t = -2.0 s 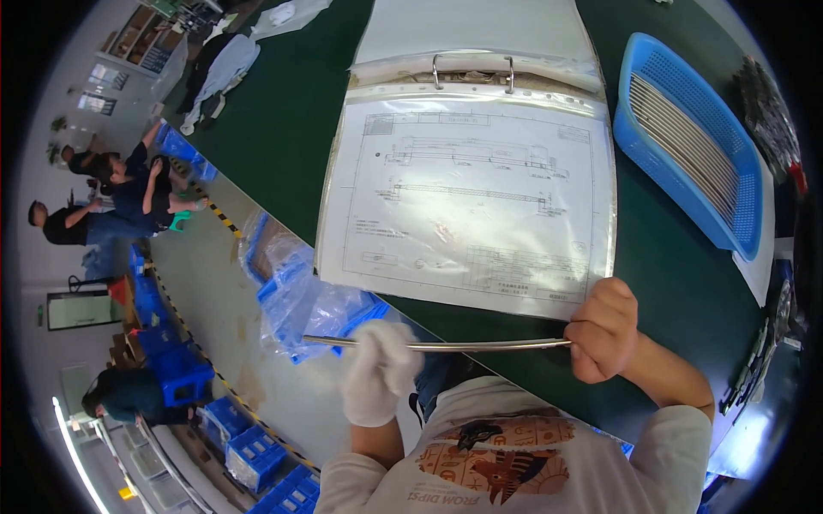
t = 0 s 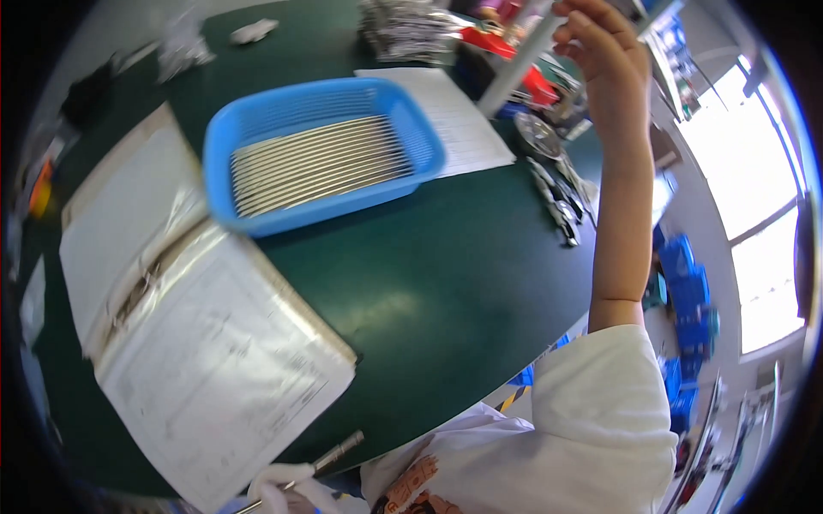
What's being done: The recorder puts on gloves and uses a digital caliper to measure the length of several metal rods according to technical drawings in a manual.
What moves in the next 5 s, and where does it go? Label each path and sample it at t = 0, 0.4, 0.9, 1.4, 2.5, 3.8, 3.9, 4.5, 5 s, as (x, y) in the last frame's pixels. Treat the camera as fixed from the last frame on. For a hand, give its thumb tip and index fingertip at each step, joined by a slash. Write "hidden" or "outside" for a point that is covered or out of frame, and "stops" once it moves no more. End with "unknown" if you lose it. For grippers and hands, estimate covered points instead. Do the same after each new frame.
steel rod: (298, 478) (288, 472) (273, 464) (260, 455) hidden (250, 455) (245, 460) (270, 448) (277, 467)
large digital caliper: hidden (617, 181) (617, 181) (617, 181) (617, 181) (617, 181) (617, 181) (617, 181) (586, 156)
small digital caliper: hidden hidden (590, 150) (590, 150) (590, 140) (543, 123) (533, 110) (468, 199) (468, 199)
gray micrometer: (556, 206) (556, 206) (577, 205) (530, 187) (520, 182) stops
left hand: (260, 487)/(302, 471) (239, 479)/(217, 448) (237, 469)/(192, 432) (196, 443)/(243, 457) (194, 443)/(235, 454) (236, 438)/(271, 440) (231, 441)/(266, 441) (234, 441)/(270, 440) (314, 434)/(340, 431)
right hand: (583, 19)/(569, 1) (593, 136)/(592, 136) (555, 206)/(570, 186) (510, 197)/(522, 194) (566, 173)/(570, 174) (548, 176)/(548, 187) (515, 157)/(516, 166) (550, 160)/(545, 165) (594, 183)/(594, 188)

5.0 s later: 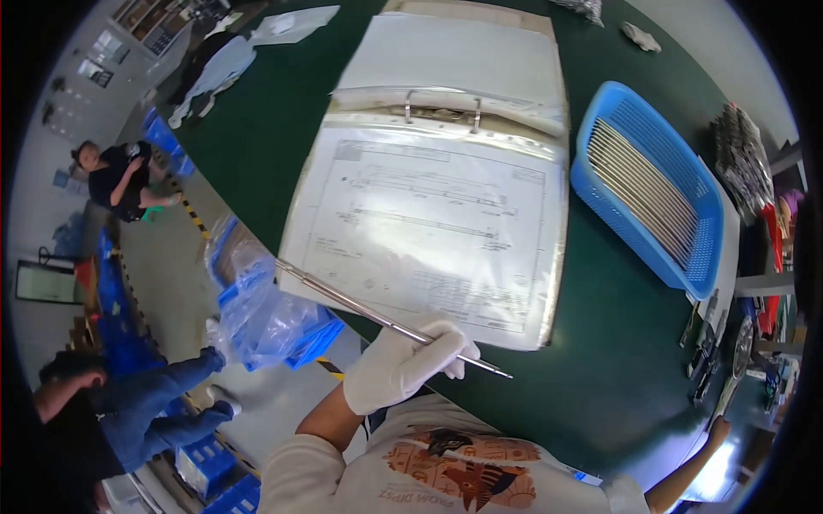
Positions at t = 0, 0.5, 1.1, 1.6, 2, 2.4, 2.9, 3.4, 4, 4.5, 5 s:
steel rod: (392, 324) (371, 328) (407, 357) (405, 372) (427, 386) (419, 379) (415, 367) stops
large digital caliper: (736, 379) (740, 415) (623, 321) (572, 366) (583, 350) (581, 333) (570, 349) (568, 347) (582, 336) (590, 328) (580, 333)
left hand: (456, 336)/(466, 354) (419, 335)/(440, 351) (416, 328)/(450, 378) (442, 362)/(451, 399) (460, 381)/(458, 409) (458, 375)/(472, 397) (475, 366)/(483, 380) (476, 377)/(482, 381) (460, 383)/(475, 381) (468, 372)/(479, 384) (470, 363)/(489, 379)
right hand: (717, 406)/(713, 409) (703, 458)/(694, 469) (680, 373)/(690, 379) (629, 392)/(649, 390) (569, 365)/(589, 350) (518, 361)/(588, 341) (506, 379)/(586, 361) (504, 371)/(581, 358) (529, 352)/(598, 347) (526, 356)/(601, 339) (548, 354)/(573, 317)

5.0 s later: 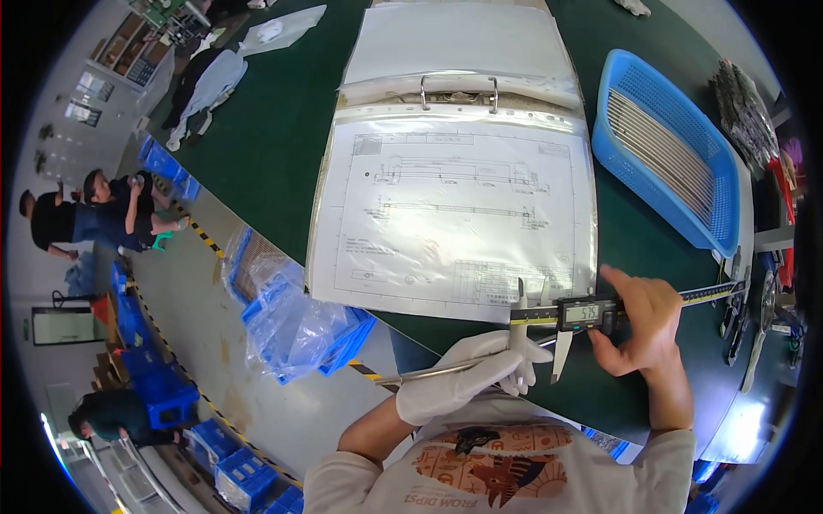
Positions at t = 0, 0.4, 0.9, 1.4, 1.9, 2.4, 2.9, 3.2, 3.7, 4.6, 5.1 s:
steel rod: (469, 362) (467, 372) (394, 349) (394, 333) (395, 330) (443, 283) (458, 263) (456, 268) (452, 283) (450, 289) (459, 282)
large digital caliper: (630, 306) (625, 327) (563, 322) (547, 252) (556, 250) (578, 192) (526, 229) (524, 235) (512, 242) (512, 250) (524, 238)
left hand: (521, 349)/(539, 363) (499, 350)/(509, 384) (389, 329)/(412, 375) (344, 329)/(369, 313) (289, 326)/(304, 297) (339, 259)/(363, 231) (396, 243)/(395, 210) (395, 247)/(398, 216) (363, 246)/(370, 218) (355, 249)/(358, 217) (384, 252)/(383, 223)
right hand: (593, 331)/(614, 290) (609, 345)/(624, 304) (651, 346)/(670, 313) (636, 308)/(646, 249) (629, 323)/(647, 299) (657, 310)/(661, 284) (623, 314)/(627, 277) (624, 313)/(629, 273) (620, 308)/(622, 265) (606, 313)/(622, 284) (620, 307)/(636, 287)

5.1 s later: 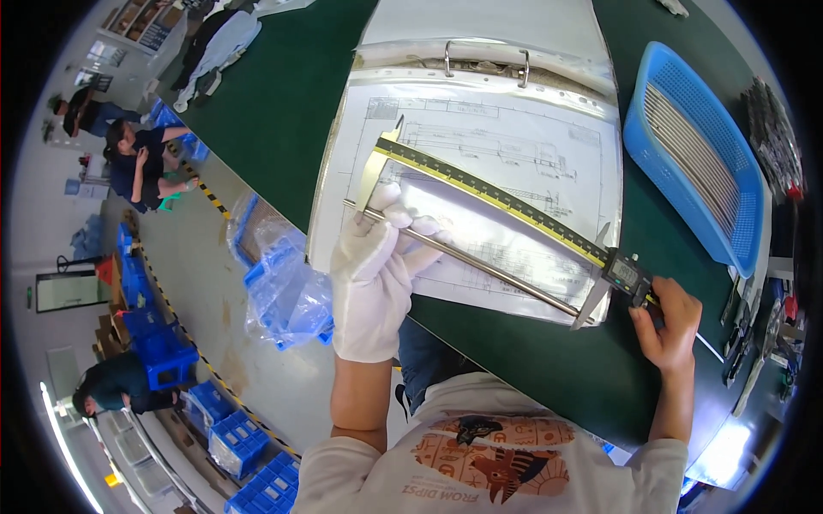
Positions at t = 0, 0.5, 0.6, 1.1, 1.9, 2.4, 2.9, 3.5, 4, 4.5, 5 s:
steel rod: (469, 261) (466, 266) (457, 269) (458, 288) (442, 298) (424, 297) (752, 126) (671, 179) hidden hidden hidden
steel rod: hidden hidden hidden hidden hidden hidden hidden hidden (677, 156) (344, 67) (475, 245)
large digital caliper: (540, 221) (527, 226) (527, 232) (517, 250) (514, 261) (535, 236) (551, 247) (546, 245) (547, 243) (551, 229) (574, 194)
left hand: (390, 222)/(392, 191) (366, 216)/(374, 178) (358, 219)/(365, 181) (371, 274)/(379, 220) (405, 286)/(412, 248) (384, 281)/(390, 246) (758, 129)/(763, 117) (684, 169)/(679, 165) (687, 152)/(686, 150) outside (464, 221)/(474, 212)
right hand: (632, 307)/(650, 289) (621, 303)/(644, 287) (615, 305)/(637, 289) (604, 314)/(629, 299) (599, 317)/(621, 296) (601, 304)/(618, 284) (581, 297)/(603, 287) (569, 288)/(587, 277) (569, 286)/(591, 275) (605, 294)/(619, 273) (648, 310)/(659, 281)

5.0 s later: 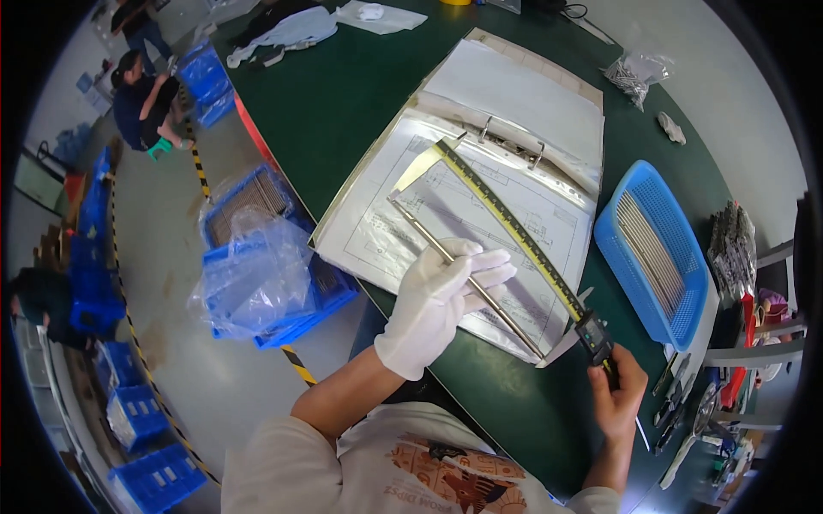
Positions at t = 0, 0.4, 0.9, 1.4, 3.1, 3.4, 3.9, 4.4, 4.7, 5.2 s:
steel rod: (468, 278) (468, 277) (466, 278) (468, 286) (461, 295) (456, 297) (454, 297) (460, 296) (463, 297) (447, 302)
large digital caliper: (547, 266) (541, 277) (533, 279) (530, 283) (512, 287) (510, 288) (511, 291) (508, 291) (508, 290) (510, 296)
left hand: (466, 255)/(475, 251) (472, 255)/(477, 251) (465, 254)/(472, 247) (462, 255)/(469, 253) (430, 251)/(445, 238) (424, 252)/(438, 237) (424, 260)/(438, 234) (432, 267)/(448, 240) (432, 266)/(448, 240) (418, 265)/(432, 239)
right hand: (592, 368)/(604, 347) (590, 372)/(601, 353) (588, 375)/(597, 350) (586, 380)/(596, 356) (570, 370)/(588, 358) (566, 369)/(587, 361) (561, 366)/(583, 359) (565, 369)/(585, 361) (565, 369)/(585, 361) (559, 369)/(578, 357)

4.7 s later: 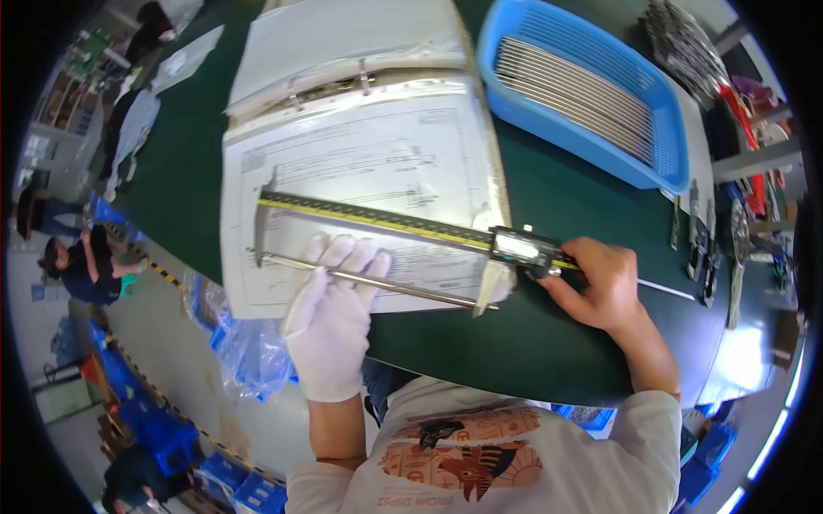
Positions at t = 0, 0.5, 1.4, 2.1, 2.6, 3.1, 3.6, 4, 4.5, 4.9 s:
steel rod: (370, 280) (365, 290) (582, 121) hidden hidden hidden hidden hidden hidden hidden
steel rod: hidden hidden hidden (565, 73) (594, 33) (259, 264) (364, 262) (364, 263) (362, 268) (366, 274)
large digital caliper: (431, 230) (431, 241) (440, 241) (441, 242) (442, 241) (451, 209) (451, 192) (450, 193) (438, 202) (441, 215)
left hand: (316, 276)/(323, 234) (308, 280)/(311, 242) (603, 134)/(611, 126) (573, 82)/(563, 77) (589, 39)/(595, 39) (207, 263)/(186, 229) (354, 253)/(345, 229) (354, 254)/(348, 233) (340, 261)/(336, 236) (331, 261)/(328, 235)
right hand: (544, 279)/(564, 258) (535, 285)/(552, 259) (494, 281)/(513, 263) (492, 282)/(513, 262) (496, 276)/(520, 259) (539, 259)/(550, 231) (573, 267)/(574, 240) (569, 265)/(570, 239) (567, 265)/(568, 235) (554, 274)/(566, 247)

